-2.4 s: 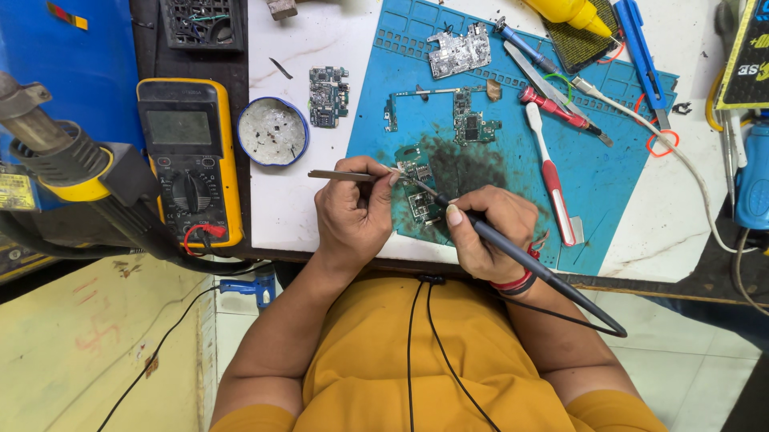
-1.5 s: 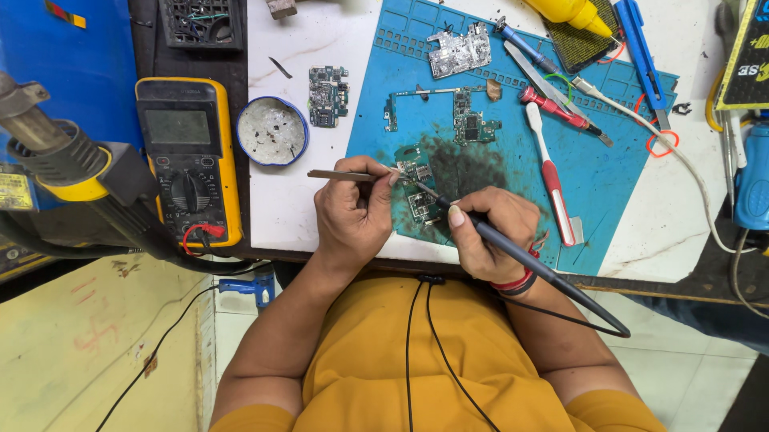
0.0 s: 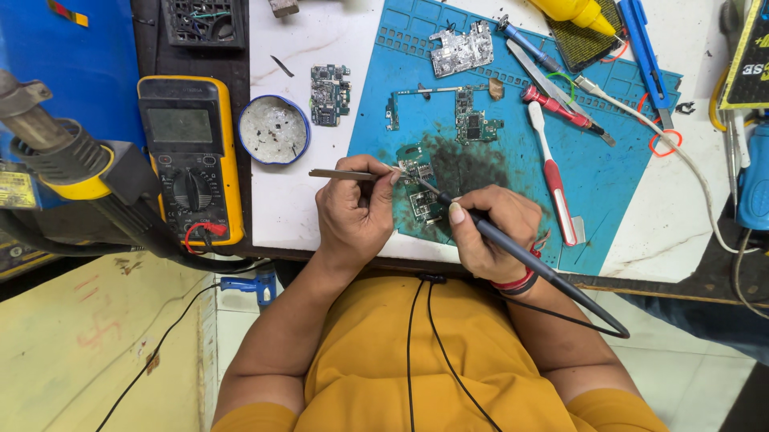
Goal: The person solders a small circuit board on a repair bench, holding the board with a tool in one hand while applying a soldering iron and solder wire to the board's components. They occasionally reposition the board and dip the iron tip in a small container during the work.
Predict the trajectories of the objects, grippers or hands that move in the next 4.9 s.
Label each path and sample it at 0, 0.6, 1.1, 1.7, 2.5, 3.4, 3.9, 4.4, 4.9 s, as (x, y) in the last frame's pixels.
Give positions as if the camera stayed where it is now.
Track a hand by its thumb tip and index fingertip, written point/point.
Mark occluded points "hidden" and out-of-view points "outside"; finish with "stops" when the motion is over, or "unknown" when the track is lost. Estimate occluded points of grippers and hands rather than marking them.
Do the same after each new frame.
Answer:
dark gray soldering iron: (503, 241) (503, 240) (502, 239) (503, 240) (503, 239) (508, 241) (510, 240) (521, 247) (529, 247)
right hand: (454, 202)/(462, 206) (454, 202)/(462, 206) (453, 202)/(461, 206) (452, 202)/(460, 206) (453, 201)/(461, 205) (457, 205)/(467, 208) (462, 204)/(469, 209) (464, 208)/(472, 215) (476, 207)/(484, 213)

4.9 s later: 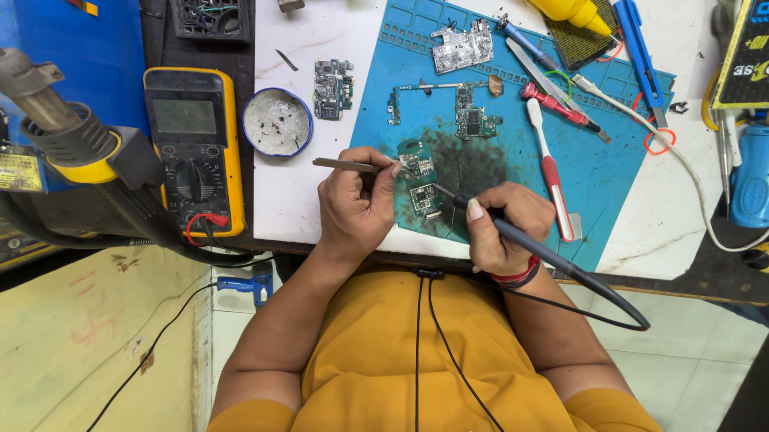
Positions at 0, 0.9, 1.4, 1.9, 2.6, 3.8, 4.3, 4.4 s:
dark gray soldering iron: (525, 240) (511, 233) (507, 231) stops
right hand: (473, 201)/(481, 207) (465, 197)/(473, 202) (458, 195)/(466, 198) stops

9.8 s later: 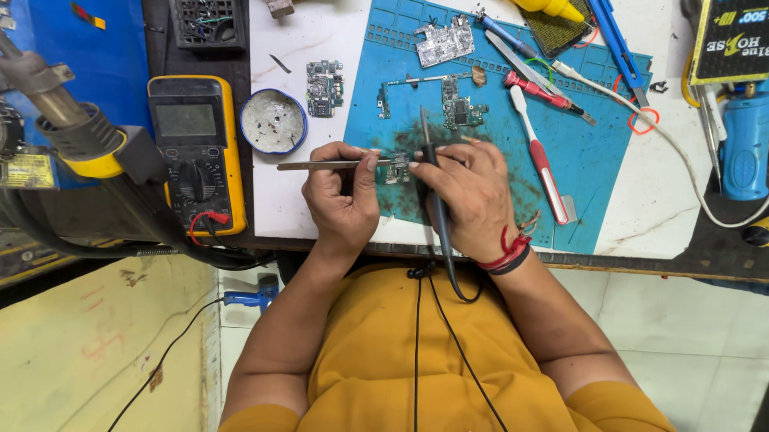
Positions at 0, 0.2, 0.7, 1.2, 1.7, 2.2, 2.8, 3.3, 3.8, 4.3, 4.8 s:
dark gray soldering iron: (437, 202) (441, 198) (462, 219) (466, 215) (486, 238) (483, 237) stops
left hand: (373, 157)/(358, 152) (379, 157)/(366, 154) stops
right hand: (434, 188)/(416, 164) (439, 181)/(423, 155) (435, 176)/(434, 163) (433, 180)/(448, 148) (441, 198)/(449, 199) (440, 197)/(446, 199) stops

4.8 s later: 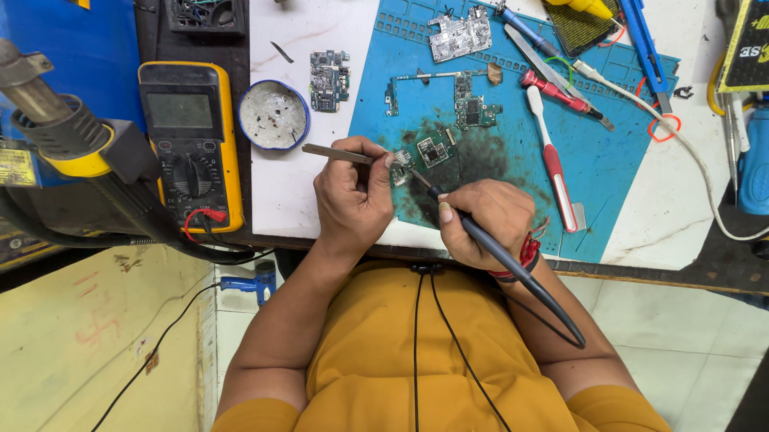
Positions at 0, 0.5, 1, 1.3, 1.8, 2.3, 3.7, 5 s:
dark gray soldering iron: (488, 241) (488, 241) (495, 244) (464, 225) (463, 209) (502, 221) (501, 233) (495, 243)
metal tweezers: (347, 155) (348, 156) (348, 157) (342, 162) (348, 175) (346, 165) stops
left hand: (389, 154)/(375, 151) (390, 154)/(376, 151) (388, 156)/(374, 151) (378, 156)/(367, 150) (381, 174)/(372, 164) (384, 161)/(373, 156) stops
right hand: (445, 200)/(450, 201) (446, 200)/(451, 201) (449, 201)/(453, 200) (443, 181)/(438, 166) (438, 180)/(443, 151) (449, 191)/(464, 174) (451, 200)/(458, 199) (449, 204)/(455, 201)

